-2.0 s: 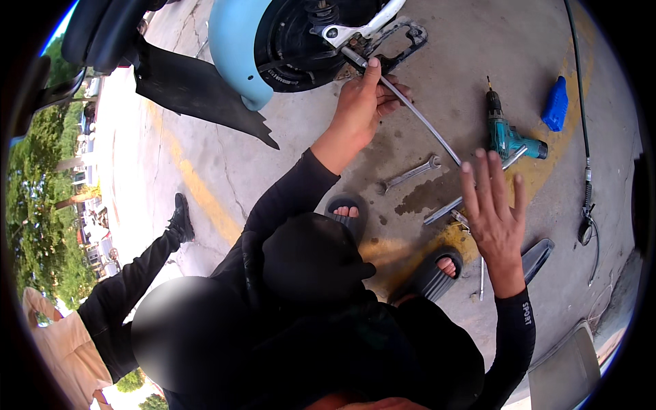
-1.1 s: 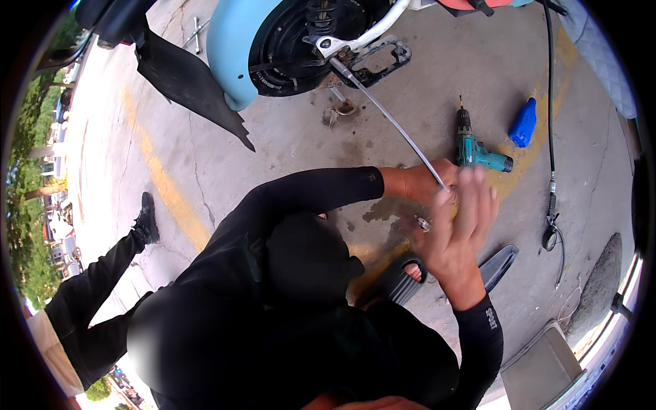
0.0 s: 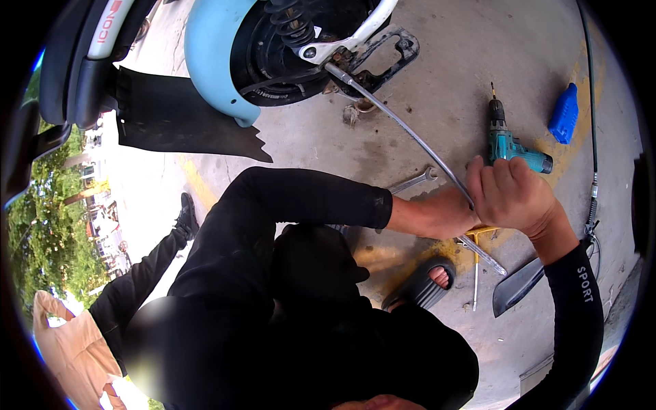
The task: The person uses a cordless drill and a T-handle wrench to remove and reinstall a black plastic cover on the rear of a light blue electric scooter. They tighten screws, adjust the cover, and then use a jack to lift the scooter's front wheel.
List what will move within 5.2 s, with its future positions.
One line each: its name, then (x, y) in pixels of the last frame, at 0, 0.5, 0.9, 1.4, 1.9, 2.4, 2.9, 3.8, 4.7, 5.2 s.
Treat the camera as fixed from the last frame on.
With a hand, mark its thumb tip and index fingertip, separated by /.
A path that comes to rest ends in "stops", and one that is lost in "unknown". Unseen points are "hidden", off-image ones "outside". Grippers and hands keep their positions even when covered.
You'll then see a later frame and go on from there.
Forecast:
silver T-handle socket wrench: (412, 133) (410, 134) (413, 143) (405, 148) (421, 152) (422, 156) (408, 134) (401, 132) (407, 133) (400, 140)
left hand: (482, 219)/(477, 215) (452, 180)/(460, 177) (395, 90)/(410, 109) (378, 88)/(398, 104) (387, 93)/(395, 112) (396, 100)/(406, 117) (463, 258)/(479, 227) (511, 219)/(478, 213) (456, 258)/(477, 242) (466, 257)/(469, 241)
right hand: (495, 184)/(488, 165) (465, 194)/(450, 160) (468, 211)/(463, 176) (432, 201)/(431, 172) (438, 202)/(426, 211) (431, 212)/(461, 199) (423, 212)/(424, 203) (441, 191)/(441, 185) (430, 229)/(435, 201) (414, 245)/(417, 220)

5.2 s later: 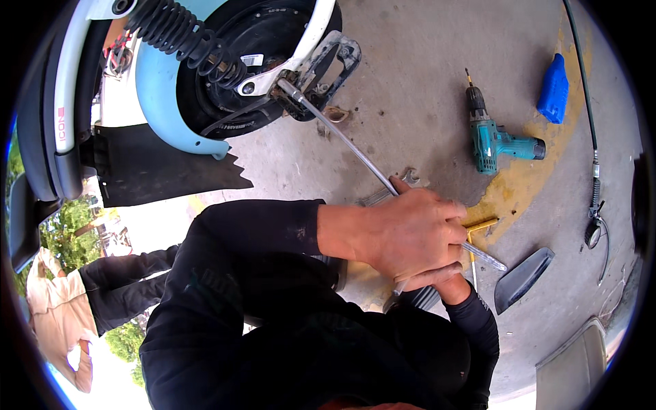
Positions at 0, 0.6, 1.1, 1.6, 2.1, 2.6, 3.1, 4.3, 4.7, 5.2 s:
silver T-handle socket wrench: (359, 154) (339, 159) (375, 235) (393, 214) (389, 211) stops
black plastic cover: (523, 280) (523, 280) (523, 280) (526, 270) (537, 271) (475, 229) (389, 183) (306, 70) (302, 69) (301, 66)
left hand: (440, 270)/(442, 251) (374, 231)/(418, 208) (395, 255)/(388, 244) (406, 224)/(408, 219) (397, 218)/(403, 205) (436, 209)/(447, 174) (335, 196)/(352, 199) (302, 108)/(317, 107) stops
right hand: (389, 257)/(389, 233) (373, 240)/(382, 229) (450, 294)/(468, 276) (507, 281)/(526, 286) (519, 294)/(534, 291) (497, 263)/(520, 239) (472, 150)/(454, 136) (364, 41)/(372, 40) stops

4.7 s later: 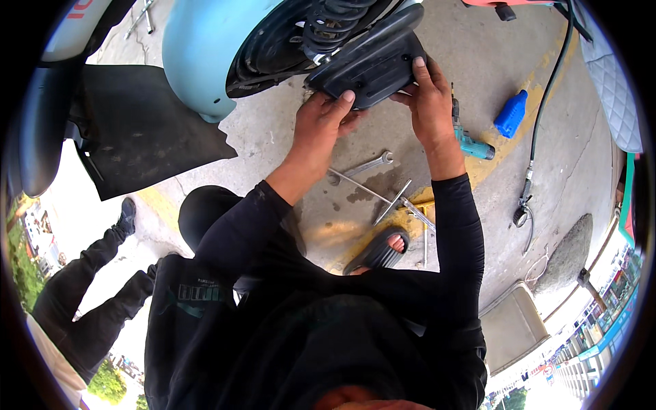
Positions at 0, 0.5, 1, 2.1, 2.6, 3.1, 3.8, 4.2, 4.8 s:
teal cordless drill: (468, 143) (468, 143) (468, 143) (468, 143) (468, 143) (471, 153) (483, 294) (533, 254) (494, 261)
small dark screw: hidden hidden hidden hidden hidden hidden hidden (464, 146) (397, 116)
left hand: (352, 93)/(352, 92) (351, 93)/(350, 89) (354, 92)/(354, 89) (352, 93)/(353, 89) (325, 94)/(344, 105) (384, 188)/(383, 176) (459, 192)/(460, 189) (464, 152)/(466, 139) (378, 115)/(402, 108)
right hand: (420, 59)/(408, 52) (424, 60)/(410, 50) (426, 61)/(411, 52) (424, 60)/(410, 52) (473, 121)/(477, 100) (474, 162)/(479, 145) (465, 291)/(471, 281) (503, 256)/(508, 231) (458, 273)/(455, 236)

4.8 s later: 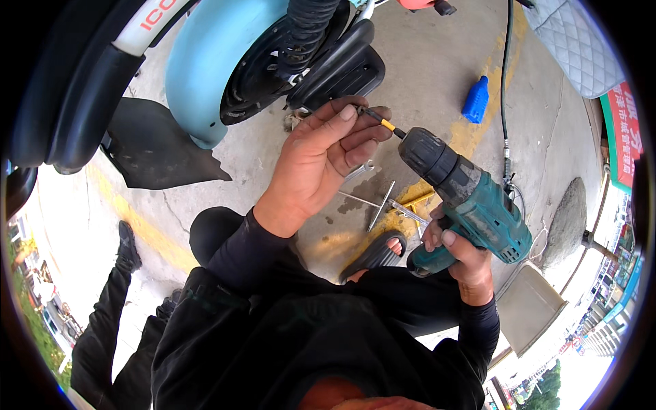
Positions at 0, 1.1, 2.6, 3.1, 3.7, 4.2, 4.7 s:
teal cordless drill: (472, 205) (458, 201) (388, 18) (359, 10) (393, 21) (381, 24) (332, 40)
left hand: (344, 110)/(363, 102) (356, 116)/(371, 107) (363, 102)/(361, 82) (358, 102)/(358, 83) (361, 101)/(360, 83) (362, 102)/(361, 83) (368, 105)/(370, 85)
right hand: (447, 233)/(437, 205) (428, 225)/(423, 203) (432, 64)/(436, 60) (443, 56)/(429, 38) (426, 57)/(433, 56) (438, 65)/(438, 55) (431, 56)/(444, 57)

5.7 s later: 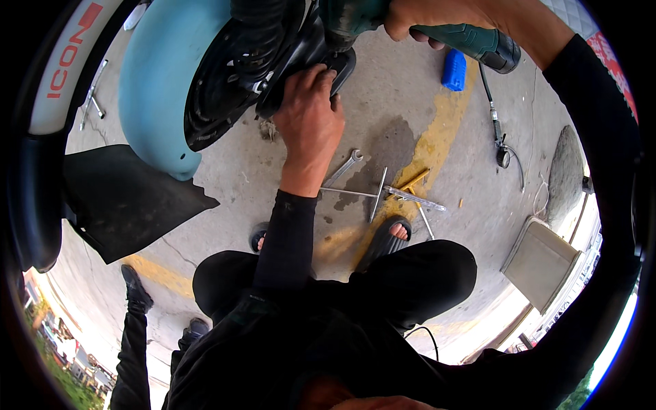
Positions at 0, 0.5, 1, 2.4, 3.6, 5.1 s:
teal cordless drill: (367, 16) (360, 13) (361, 14) hidden (463, 244) (479, 181)
right hand: (395, 36)/(409, 35) (398, 29)/(407, 28) (397, 28)/(407, 29) (511, 108)/(498, 70) (459, 253)/(460, 252) (461, 210)/(459, 186)

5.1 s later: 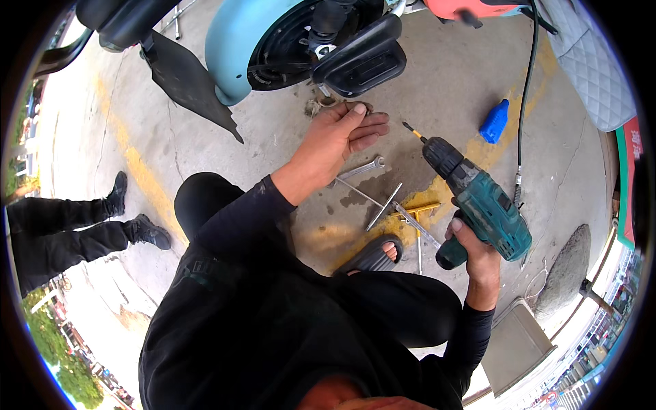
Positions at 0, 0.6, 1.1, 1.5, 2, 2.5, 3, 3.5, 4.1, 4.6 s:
black plastic cover: (361, 58) (361, 58) (361, 58) (361, 58) (361, 58) (363, 65) (357, 70) (361, 74) (358, 76) (353, 75)
teal cordless drill: (482, 205) (460, 191) (462, 191) (449, 220) (438, 156) (437, 121) (397, 35) (409, 37) (366, 34) (362, 37)
small dark screw: (367, 109) (354, 92) (360, 94) (372, 96) (357, 94) hidden hidden hidden hidden hidden
left hand: (365, 107)/(373, 110) (342, 85)/(364, 88) (352, 90)/(368, 91) (349, 92)/(363, 96) (353, 92)/(367, 92) (339, 84)/(350, 93) (344, 82)/(345, 89) stops
right hand: (456, 225)/(461, 206) (425, 215)/(427, 192) (431, 208)/(429, 190) (415, 210)/(422, 195) (410, 169)/(412, 157) (412, 139)/(417, 125) (391, 75)/(407, 70) (412, 72)/(410, 49) (379, 57)/(396, 59) (380, 59)/(395, 62)

